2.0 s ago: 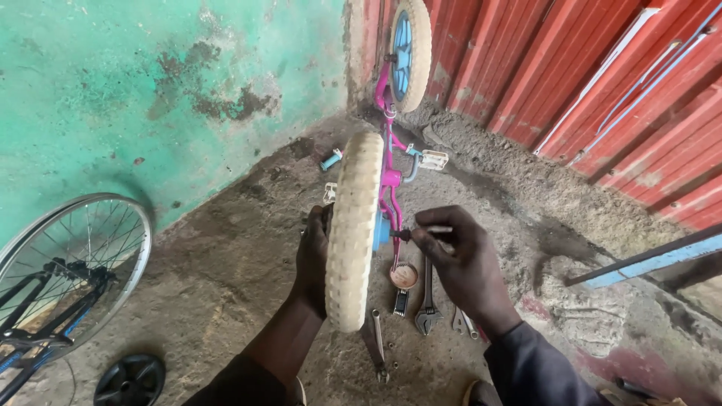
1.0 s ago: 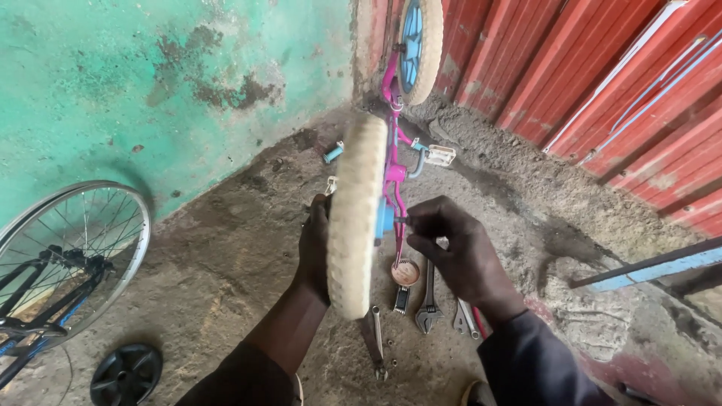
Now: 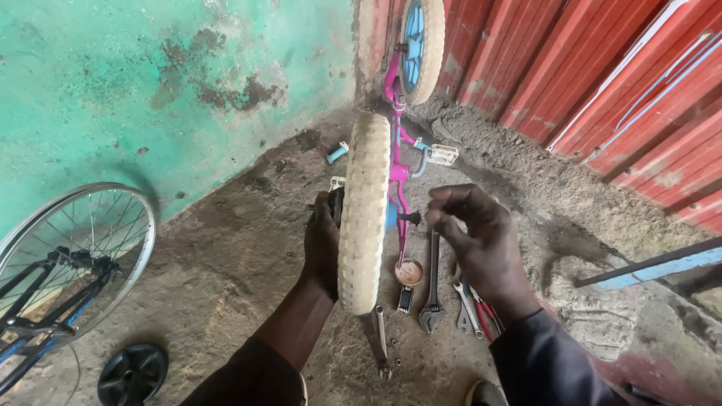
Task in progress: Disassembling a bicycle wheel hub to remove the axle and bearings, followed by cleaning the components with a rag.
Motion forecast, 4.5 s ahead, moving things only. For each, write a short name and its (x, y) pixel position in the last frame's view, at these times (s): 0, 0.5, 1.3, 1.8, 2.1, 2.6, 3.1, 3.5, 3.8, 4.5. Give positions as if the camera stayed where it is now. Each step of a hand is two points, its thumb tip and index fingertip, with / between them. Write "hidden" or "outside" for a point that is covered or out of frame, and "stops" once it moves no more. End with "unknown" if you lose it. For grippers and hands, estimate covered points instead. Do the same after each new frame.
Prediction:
small blue wheel with cream tyre: (364, 212) (370, 215) (367, 219) (362, 221) (367, 224) (374, 225) stops
threaded steel axle: (404, 217) (410, 218) (411, 219) (408, 222) (415, 228) (415, 232) (417, 222) (415, 224) stops
small brass-coloured cone nut: (415, 218) (421, 221) (425, 221) (423, 223) (425, 224) (428, 224) (431, 225) (428, 226) (427, 228) (425, 231)
left hand: (337, 193)/(369, 196) (342, 193)/(360, 195) (339, 195)/(362, 200) (339, 194)/(366, 205) (339, 190)/(370, 204) (344, 186)/(368, 198) (360, 212)/(360, 197) (341, 182)/(360, 192) (342, 183)/(365, 193) (347, 180)/(368, 189)
right hand: (426, 220)/(431, 201) (413, 234)/(418, 208) (423, 235)/(426, 212) (422, 239)/(420, 223) (432, 214)/(422, 249) (424, 230)/(423, 239) (423, 241)/(430, 219) (420, 241)/(424, 222) (425, 234)/(422, 224) (421, 242)/(422, 224)

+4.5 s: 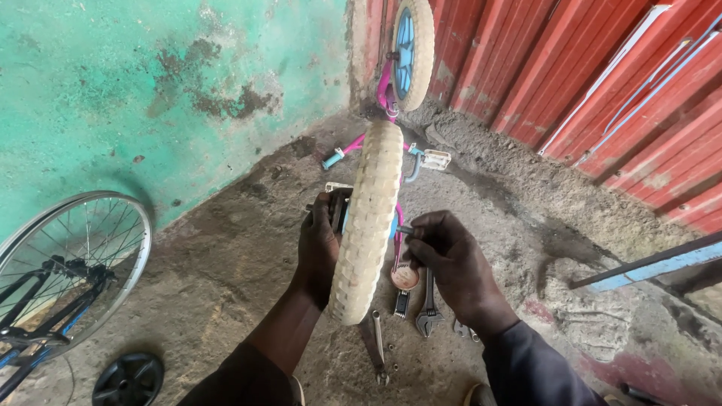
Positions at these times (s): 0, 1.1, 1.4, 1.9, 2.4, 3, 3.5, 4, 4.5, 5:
left hand: (337, 183)/(359, 191) (339, 208)/(356, 199) (331, 179)/(350, 188) (335, 178)/(351, 186) (327, 183)/(349, 190) (328, 183)/(348, 190) (326, 181)/(346, 187) (330, 183)/(350, 190) (326, 185)/(347, 189) (324, 186)/(346, 191)
right hand: (413, 244)/(414, 225) (414, 235)/(406, 229) (404, 242)/(414, 206) (440, 213)/(415, 237) (438, 215)/(412, 239) (410, 243)/(415, 228) (425, 224)/(419, 214) (433, 218)/(408, 234) (418, 236)/(416, 220) (420, 238)/(418, 214)

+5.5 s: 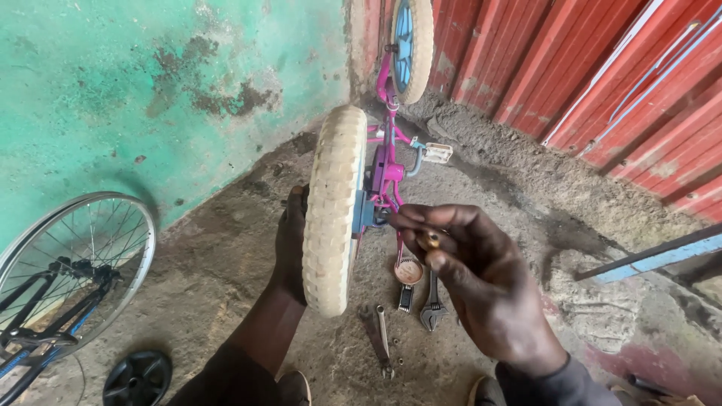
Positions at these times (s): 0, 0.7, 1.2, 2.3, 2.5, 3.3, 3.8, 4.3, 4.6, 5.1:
small blue wheel with cream tyre: (336, 211) (339, 211) (341, 213) (343, 216) (342, 215) (344, 215) (333, 217) (344, 220) (347, 216) (373, 215)
threaded steel axle: (381, 217) (388, 219) (390, 221) (393, 225) (392, 224) (393, 223) (378, 223) (397, 235) (401, 227) (309, 212)
small brass-coloured cone nut: (429, 239) (448, 269) (435, 271) (454, 255) (456, 270) (443, 282) hidden hidden hidden hidden
left hand: (307, 196)/(327, 196) (340, 207)/(330, 202) (312, 196)/(333, 197) (335, 208)/(337, 202) (355, 218)/(331, 201) (323, 198)/(341, 201) (325, 201)/(335, 200) (320, 196)/(342, 197) (320, 198)/(350, 200) (318, 199)/(344, 189)
right hand: (432, 263)/(431, 221) (440, 295)/(446, 260) (408, 297)/(439, 269) (458, 273)/(451, 253) (479, 278)/(450, 255) (444, 302)/(458, 273) (411, 249)/(400, 240) (407, 255)/(415, 244) (416, 240)/(418, 243) (457, 247)/(415, 223)

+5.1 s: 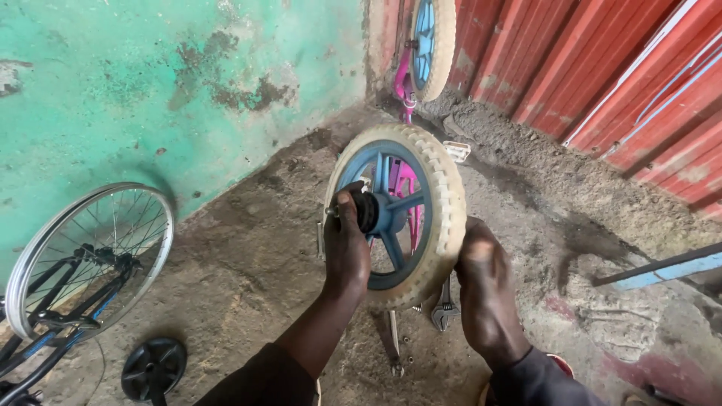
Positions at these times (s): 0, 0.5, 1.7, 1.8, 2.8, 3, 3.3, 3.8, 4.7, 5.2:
small blue wheel with cream tyre: (395, 217) (427, 210) (452, 201) (446, 204) (392, 244) (383, 269) (358, 321) (372, 309) (378, 311) (378, 311)
threaded steel axle: (331, 211) (342, 210) (374, 204) (374, 206) (355, 231) (345, 226) (348, 235) (352, 235) (362, 250) (394, 256)
metal freewheel sprocket: (363, 211) (384, 210) (348, 202) (345, 204) (334, 225) (328, 224) (328, 230) (334, 228) (349, 237) (378, 236)
left hand: (341, 198)/(365, 190) (358, 204)/(378, 175) (334, 194)/(350, 184) (328, 193)/(352, 185) (316, 207)/(344, 213) (311, 209)/(327, 215) (313, 216)/(328, 220) (320, 215)/(331, 216) (328, 213)/(347, 226) (368, 209)/(384, 217)
right hand: (482, 250)/(436, 225) (451, 249)/(450, 228) (473, 239)/(476, 224) (471, 243)/(473, 225) (441, 263)/(428, 261) (423, 309)/(411, 300) (397, 349)/(385, 336) (403, 330)/(391, 353) (428, 361)/(429, 358) (447, 249)/(396, 252)

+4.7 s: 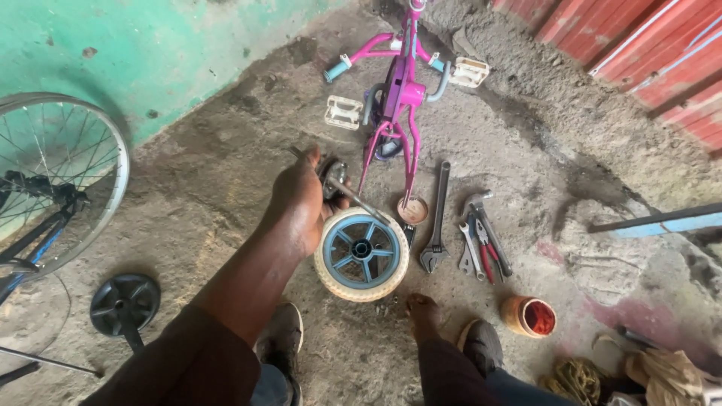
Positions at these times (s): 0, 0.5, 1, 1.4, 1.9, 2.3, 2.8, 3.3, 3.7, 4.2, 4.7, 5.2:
threaded steel axle: (350, 195) (389, 207) (378, 184) (366, 160) (397, 234) (415, 259) (408, 234) (379, 153) (385, 162) (395, 164) (365, 219) (372, 303)
metal freewheel sprocket: (334, 179) (371, 181) (409, 189) (437, 206) (443, 185) (450, 181) (437, 172) (436, 172) (421, 178) (423, 168) (396, 160) (342, 233)
small dark ball bearing ring: hidden hidden hidden hidden hidden hidden hidden hidden hidden hidden (425, 213) (421, 273)
left hand: (306, 146)/(330, 164) (359, 144)/(380, 155) (390, 157)/(412, 143) (313, 106)/(363, 105) (415, 166)/(419, 185) (422, 162)/(432, 189) (411, 161)/(409, 170) (419, 162)/(411, 163) (436, 175)/(419, 178) (440, 170)/(414, 167) (394, 143)/(385, 167) (332, 226)/(334, 236)
right hand: (411, 297)/(412, 294) (462, 204)/(392, 202) (391, 243)/(430, 161) (411, 240)/(434, 181) (409, 233)/(445, 148) (436, 227)/(453, 140) (418, 217)/(466, 139) (416, 206)/(472, 150) (408, 210)/(419, 185) (461, 177)/(420, 169) (453, 186)/(418, 193) (428, 258)/(423, 260)

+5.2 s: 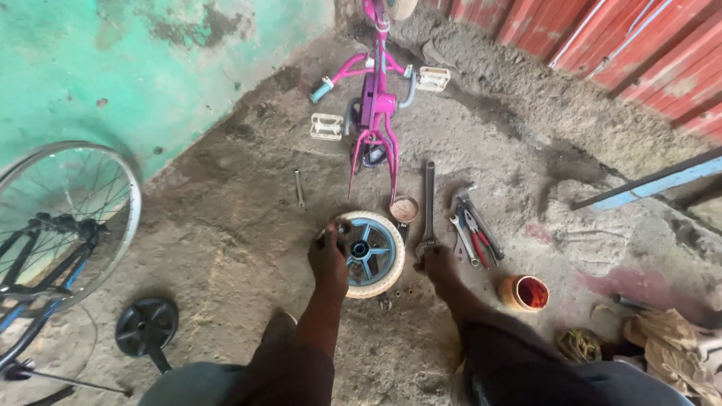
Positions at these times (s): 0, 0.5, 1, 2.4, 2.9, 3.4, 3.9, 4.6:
threaded steel axle: (373, 286) (384, 331) (390, 323) (405, 258) (405, 247) (430, 275) hidden hidden
metal freewheel sprocket: (341, 229) (387, 284) (389, 282) (350, 225) (379, 258) (380, 283) (391, 274) (392, 227)
small dark ball bearing ring: (419, 260) (425, 288) hidden hidden hidden hidden hidden hidden
left hand: (330, 223)/(334, 233) (377, 281)/(384, 291) (378, 279)/(386, 285) (338, 231)/(345, 218) (375, 232)/(381, 239) (374, 263)/(385, 269) (379, 258)/(392, 257) (372, 222)/(388, 212)
right hand: (426, 248)/(422, 251) (432, 278)/(428, 275) (433, 262)/(428, 255) (421, 270)/(413, 273) (423, 254)/(420, 254) (443, 286)/(436, 290) (412, 257)/(410, 257) (383, 240)/(391, 224)

